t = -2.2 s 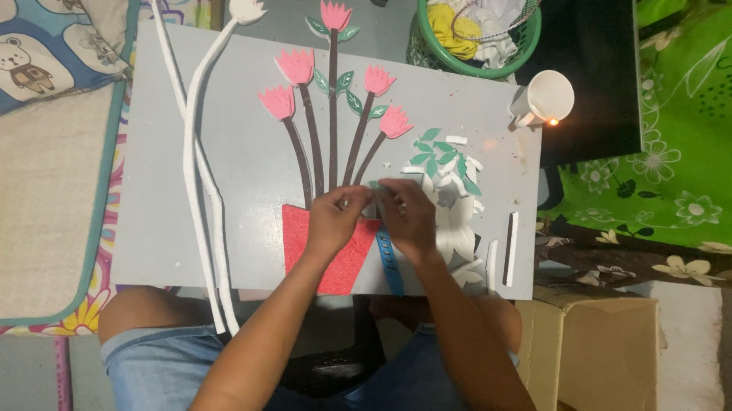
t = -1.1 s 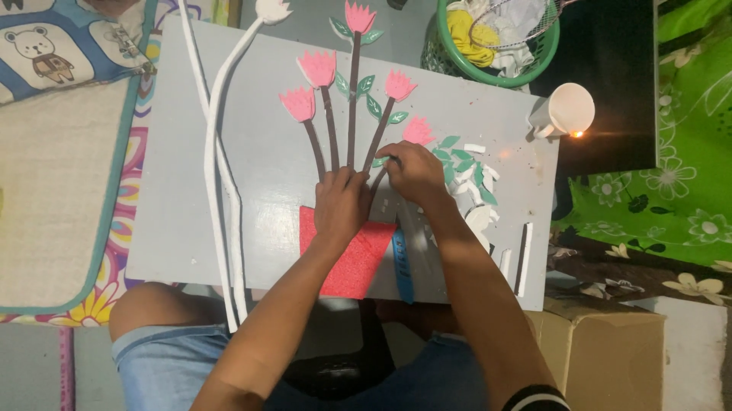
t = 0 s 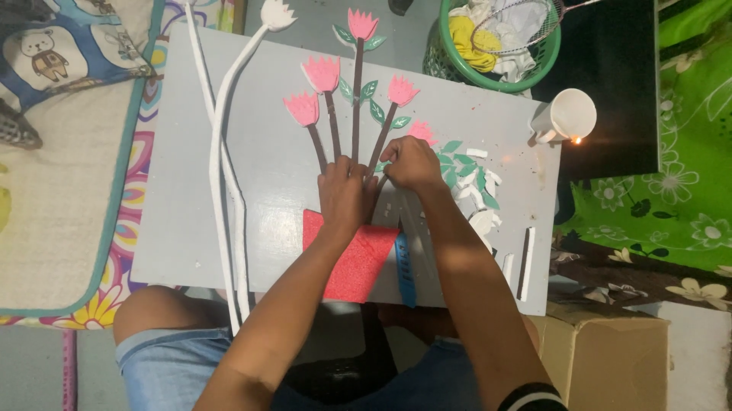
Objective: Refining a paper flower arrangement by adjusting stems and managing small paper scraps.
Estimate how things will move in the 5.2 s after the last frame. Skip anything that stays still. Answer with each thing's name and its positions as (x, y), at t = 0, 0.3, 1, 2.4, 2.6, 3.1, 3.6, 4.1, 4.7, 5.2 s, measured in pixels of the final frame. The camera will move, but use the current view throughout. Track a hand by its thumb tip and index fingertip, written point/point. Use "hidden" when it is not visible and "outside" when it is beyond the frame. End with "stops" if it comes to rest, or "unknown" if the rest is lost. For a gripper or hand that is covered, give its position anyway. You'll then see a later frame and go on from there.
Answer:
left hand: (373, 179)/(366, 175) (378, 172)/(378, 163) (379, 171)/(380, 164) (379, 172)/(381, 152) (379, 173)/(378, 154) (384, 169)/(377, 154) (378, 171)/(383, 162) (374, 169)/(375, 161) (375, 168)/(381, 158) (378, 167)/(382, 157)
right hand: (393, 170)/(385, 163) (394, 170)/(387, 163) (400, 166)/(393, 160) (400, 166)/(392, 159) (399, 166)/(392, 159) (389, 166)/(393, 150) (399, 269)/(400, 249) (415, 250)/(412, 245) (400, 237)/(404, 233) (409, 171)/(398, 150)

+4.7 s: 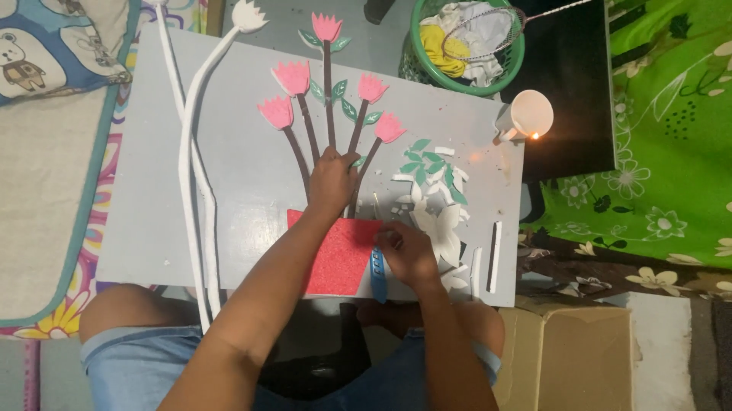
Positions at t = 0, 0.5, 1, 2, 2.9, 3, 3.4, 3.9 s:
right hand: (376, 233)/(380, 231) (382, 169)/(372, 149) (366, 164)/(362, 153) (368, 164)/(366, 159) (366, 166)/(365, 148) (370, 170)/(369, 152) (393, 258)/(393, 260) (371, 262)/(383, 282)

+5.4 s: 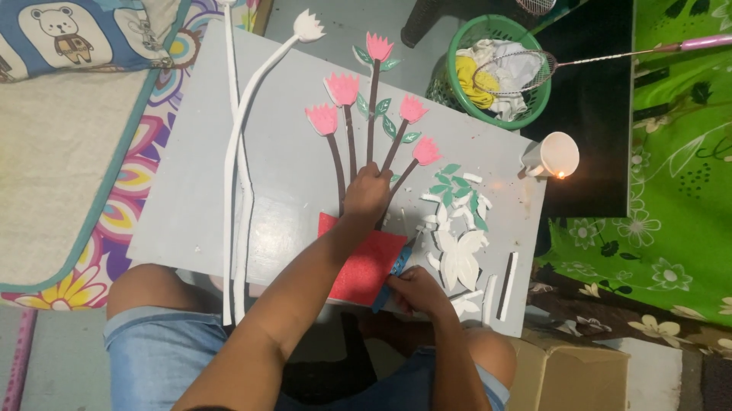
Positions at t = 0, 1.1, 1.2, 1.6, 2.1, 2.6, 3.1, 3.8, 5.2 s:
left hand: (382, 187)/(384, 182) (386, 184)/(391, 173) (386, 184)/(390, 171) (374, 178)/(373, 165) (308, 178)/(307, 189) (313, 180)/(310, 193) (311, 179)/(310, 190) (313, 181)/(312, 194) (345, 220)/(357, 211)
right hand: (387, 281)/(401, 303) (384, 281)/(399, 303) (384, 281)/(399, 304) (385, 281)/(399, 301) (397, 285)/(409, 310) (422, 220)/(416, 219) (415, 295)/(411, 301) (467, 203)/(460, 198) (387, 200)/(392, 194)

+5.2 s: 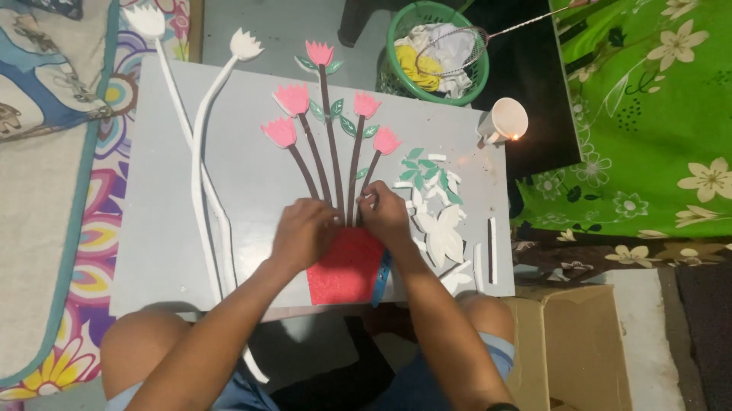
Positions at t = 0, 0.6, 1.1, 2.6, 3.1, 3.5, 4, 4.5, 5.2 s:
small green foam leaf: hidden hidden hidden hidden hidden hidden hidden (385, 212) (353, 189)
blue utility knife: (382, 274) (382, 274) (382, 274) (382, 274) (382, 274) (382, 274) (382, 274) (382, 274) (390, 259)
left hand: (330, 228)/(338, 217) (363, 232)/(363, 208) (364, 233)/(364, 209) (367, 233)/(366, 211) (373, 296)/(386, 253) (350, 215)/(357, 208) (345, 216)/(347, 210) (350, 212)/(356, 199) (350, 192)/(347, 184)
right hand: (363, 201)/(366, 194) (372, 201)/(372, 194) (372, 196)/(368, 192) (408, 200)/(406, 178) (493, 303)/(503, 288) (489, 286)/(495, 278) (422, 202)/(429, 189) (387, 223)/(394, 214) (388, 272)/(407, 256)

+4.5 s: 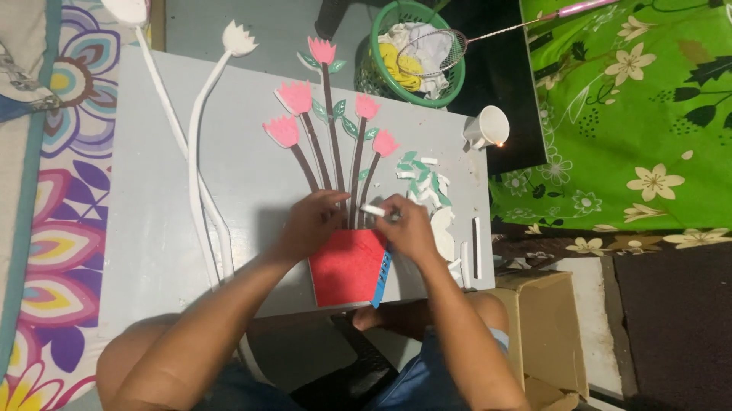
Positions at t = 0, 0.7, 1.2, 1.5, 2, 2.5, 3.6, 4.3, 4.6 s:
small green foam leaf: (373, 210) (341, 187) (337, 199) (348, 200) (346, 183) (351, 184) (346, 179) (342, 172) (339, 172)
blue utility knife: (382, 274) (383, 257) (399, 259) (405, 260) (366, 261) (345, 242) (337, 230) (343, 248) (342, 245)
left hand: (341, 211)/(346, 198) (341, 191)/(333, 181) (337, 205)/(337, 198) (339, 212)/(342, 200) (339, 189)/(337, 187) (341, 191)/(345, 182) (337, 184)/(344, 171) (333, 181)/(337, 168) (331, 178)/(336, 167)
right hand: (375, 221)/(382, 212) (375, 268)/(392, 252) (388, 271)/(399, 255) (399, 269)/(408, 255) (376, 247)/(367, 227) (361, 213)/(353, 200) (343, 234)/(349, 206) (362, 222)/(344, 220) (352, 227)/(342, 216)

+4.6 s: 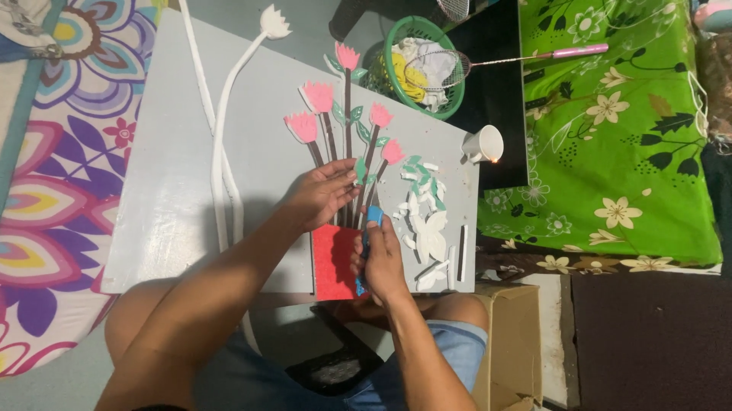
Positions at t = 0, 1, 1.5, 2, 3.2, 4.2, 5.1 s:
small green foam leaf: (360, 169) (363, 179) (342, 191) (330, 196) (344, 192) (360, 181) (359, 182)
blue utility knife: (369, 236) (385, 237) (369, 242) (348, 255) (349, 244) (361, 215) (358, 215)
left hand: (353, 174)/(356, 163) (352, 185)/(359, 175) (336, 196)/(343, 187) (321, 199)/(329, 188) (330, 198)/(343, 182) (350, 188)/(360, 169) (350, 188)/(357, 170)
right hand: (372, 222)/(361, 211) (384, 247)/(376, 227) (371, 249)/(362, 231) (347, 267)/(344, 244) (349, 245)/(349, 217) (358, 227)/(363, 201) (355, 225)/(362, 200)

